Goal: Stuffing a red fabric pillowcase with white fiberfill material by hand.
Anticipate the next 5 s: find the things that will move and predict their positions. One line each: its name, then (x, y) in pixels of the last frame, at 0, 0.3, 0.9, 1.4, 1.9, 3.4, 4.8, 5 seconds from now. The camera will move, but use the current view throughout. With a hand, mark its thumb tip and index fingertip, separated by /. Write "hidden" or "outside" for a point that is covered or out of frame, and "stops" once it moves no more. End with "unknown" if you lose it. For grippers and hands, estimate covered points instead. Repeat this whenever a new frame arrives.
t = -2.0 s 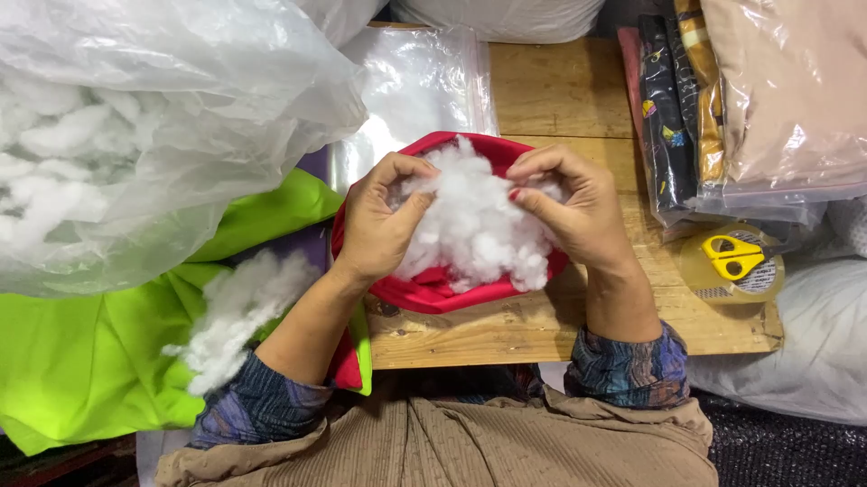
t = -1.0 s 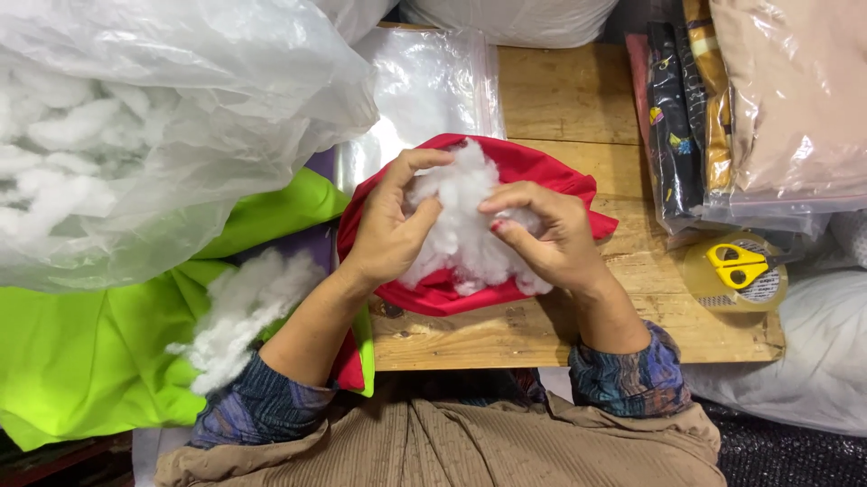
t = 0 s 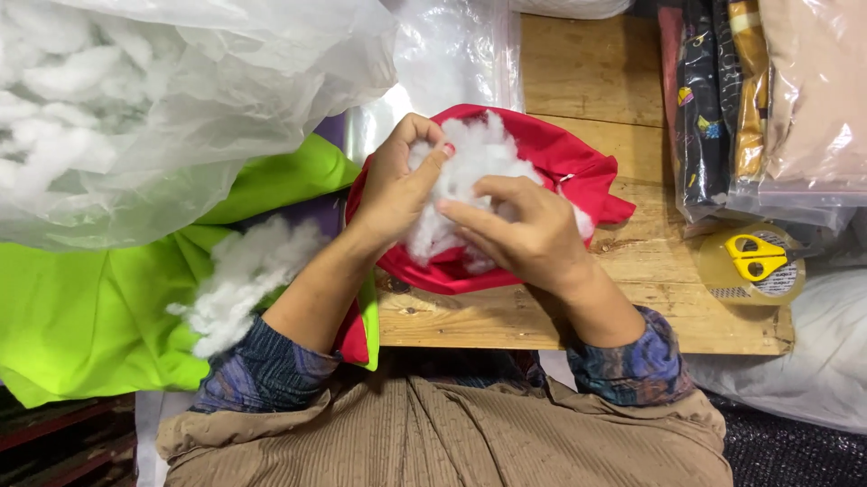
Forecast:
white fiberfill clump: (467, 176) (482, 196) (497, 199) (495, 196) (517, 194) (498, 193) (514, 191) (519, 191)
left hand: (445, 144)/(443, 138) (451, 159)/(461, 124) (470, 184)/(469, 177) (440, 189)/(449, 172) (503, 239)/(499, 212) (493, 203)/(484, 196) (470, 199)/(470, 200) (491, 211)/(482, 199)
right hand: (467, 215)/(454, 206) (517, 179)/(514, 172) (545, 169)/(549, 174) (561, 198)/(552, 178) (531, 200)/(532, 189) (490, 207)/(490, 201) (556, 183)/(556, 165) (570, 173)/(578, 155)

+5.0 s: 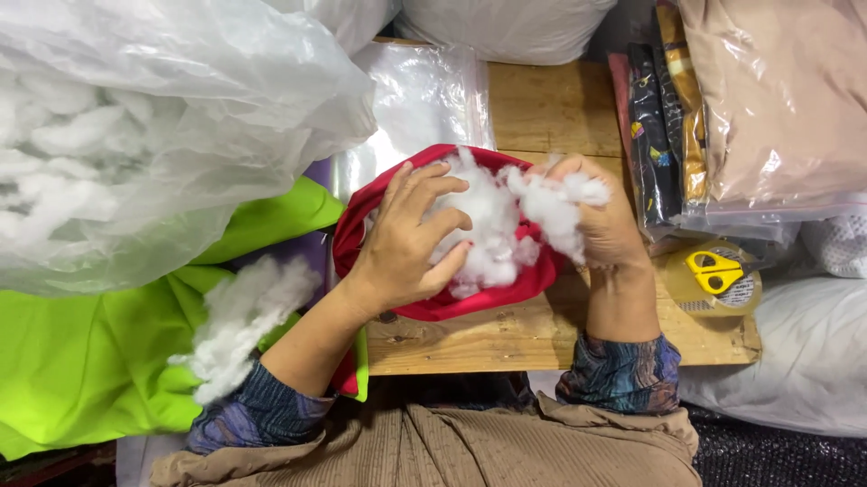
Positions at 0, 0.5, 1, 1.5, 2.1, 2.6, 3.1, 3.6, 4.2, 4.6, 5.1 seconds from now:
white fiberfill clump: (494, 221) (475, 226) (473, 229) (468, 232) (475, 226) (467, 230) (481, 226) (486, 225) (459, 226) (474, 224) (471, 224)
left hand: (470, 241)/(461, 229) (447, 221)/(457, 201) (430, 202)/(433, 190) (454, 217)/(459, 210) (443, 214)/(451, 209) (422, 233)/(427, 228) (435, 216)/(443, 188) (452, 271)/(450, 226) (440, 231)/(434, 228) (432, 225)/(417, 218) (424, 232)/(448, 233)
right hand: (539, 203)/(546, 186) (512, 215)/(517, 196) (593, 192)/(605, 166) (480, 242)/(484, 194) (542, 214)/(559, 158) (504, 259)/(492, 219) (525, 215)/(523, 193) (535, 199)/(541, 179) (460, 260)/(459, 201) (526, 200)/(539, 206) (519, 236)/(521, 237)

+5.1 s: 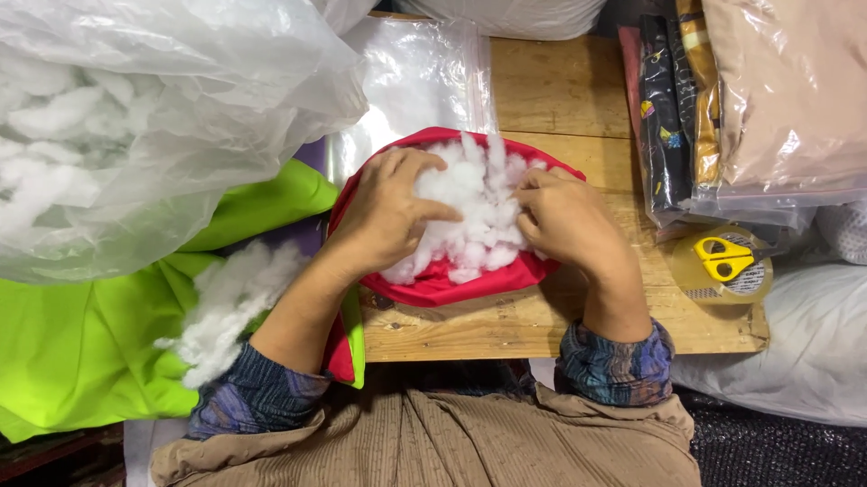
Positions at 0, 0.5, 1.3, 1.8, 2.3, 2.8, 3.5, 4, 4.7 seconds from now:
white fiberfill clump: (471, 208) (461, 200) (475, 198) (492, 210) (479, 214) (467, 210) (464, 213) (467, 208) (475, 211)
left hand: (423, 216)/(448, 217) (428, 225)/(431, 204) (457, 215)/(460, 204) (473, 242)/(470, 199) (473, 226)/(471, 166) (463, 214)/(469, 190) (462, 214)/(465, 186) (463, 216)/(455, 195) (458, 201)/(459, 202)
right hand: (521, 221)/(523, 221) (500, 260)/(476, 244) (490, 295)/(464, 253) (507, 198)/(519, 174) (465, 216)/(478, 203) (479, 217)/(479, 161) (480, 201)/(475, 169) (476, 209)/(474, 203) (504, 196)/(501, 197)

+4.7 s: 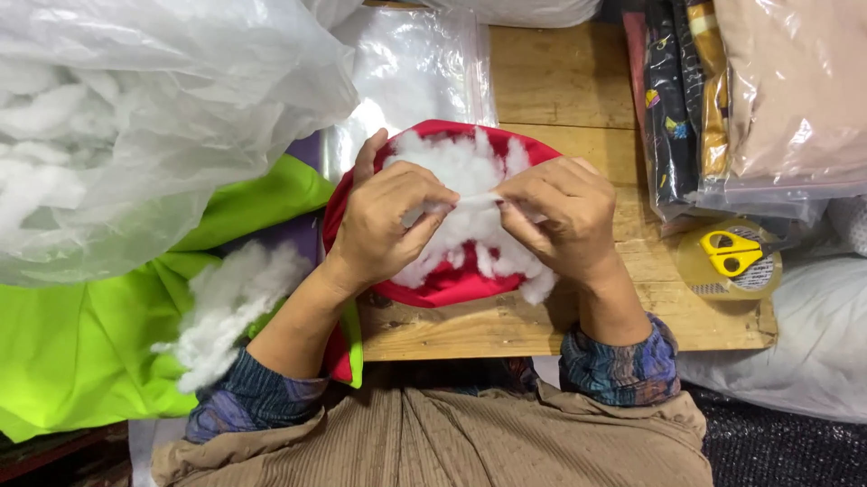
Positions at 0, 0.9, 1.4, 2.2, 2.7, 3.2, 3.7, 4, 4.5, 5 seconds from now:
white fiberfill clump: (471, 210) (464, 194) (456, 188) (476, 203) (483, 204) (464, 207) (469, 207) (468, 206) (458, 209) (491, 194)
left hand: (453, 200)/(454, 201) (462, 253)/(462, 244) (447, 221)/(431, 220) (474, 233)/(447, 217) (457, 224)/(441, 212) (461, 212)/(463, 201) (393, 157)/(389, 152) (421, 217)/(420, 187) (426, 229)/(434, 202) (394, 196)/(388, 179)
right hand: (501, 194)/(498, 195) (501, 276)/(479, 230) (481, 243)/(467, 215) (508, 166)/(507, 157) (534, 158)/(536, 148) (470, 213)/(476, 187) (578, 153)/(591, 141) (526, 196)/(514, 173) (487, 230)/(481, 202) (558, 199)/(566, 173)

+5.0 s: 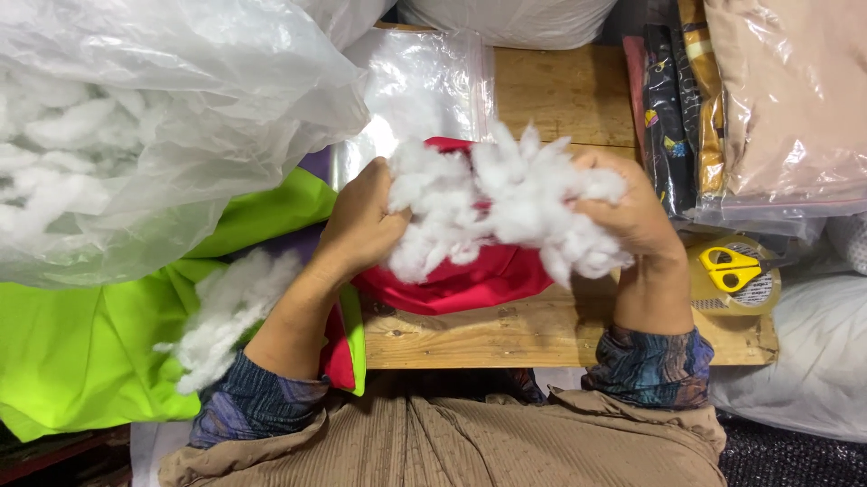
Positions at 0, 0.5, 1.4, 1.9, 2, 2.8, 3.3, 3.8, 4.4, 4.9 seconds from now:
white fiberfill clump: (494, 207) (449, 209) (458, 215) (459, 228) (465, 229) (478, 224) (482, 213) (473, 234) (455, 227) (481, 218)
left hand: (401, 207)/(395, 191) (424, 220)/(413, 174) (404, 218)/(413, 197) (448, 231)/(447, 216) (444, 229)/(448, 205) (450, 247)/(460, 181) (413, 232)/(422, 183) (461, 272)/(480, 186) (431, 212)/(425, 226) (416, 213)/(414, 229)
right hand: (559, 213)/(567, 188) (481, 253)/(474, 238) (496, 246)/(484, 215) (471, 238)/(468, 229) (491, 231)/(490, 225) (491, 220)/(495, 205) (525, 195)/(523, 177) (489, 230)/(479, 213) (504, 288)/(466, 229) (520, 238)/(518, 208)

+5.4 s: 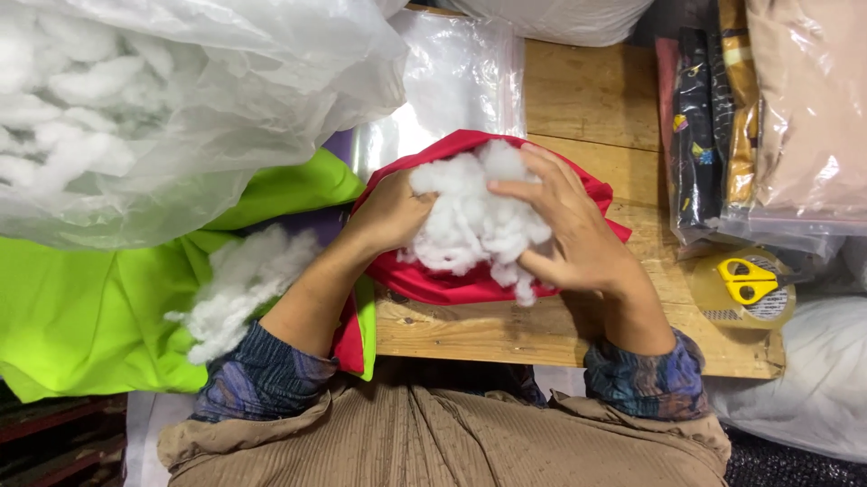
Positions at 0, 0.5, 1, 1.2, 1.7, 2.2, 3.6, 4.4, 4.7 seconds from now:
white fiberfill clump: (471, 214) (480, 212) (506, 204) (492, 222) (497, 213) (496, 212) (485, 219) (495, 220) (506, 222)
left hand: (437, 195)/(442, 189) (444, 205)/(462, 174) (497, 248)/(485, 151) (526, 293)/(524, 188) (466, 210)/(477, 187) (494, 232)/(495, 199) (447, 217)/(489, 191) (503, 237)/(485, 228) (483, 236)/(468, 214)
right hand: (509, 253)/(493, 192) (497, 233)/(501, 226) (539, 169)/(547, 170) (493, 195)/(500, 193) (529, 239)/(528, 204) (505, 207)/(505, 197) (512, 254)/(495, 223) (506, 221)/(503, 206) (555, 201)/(562, 195)

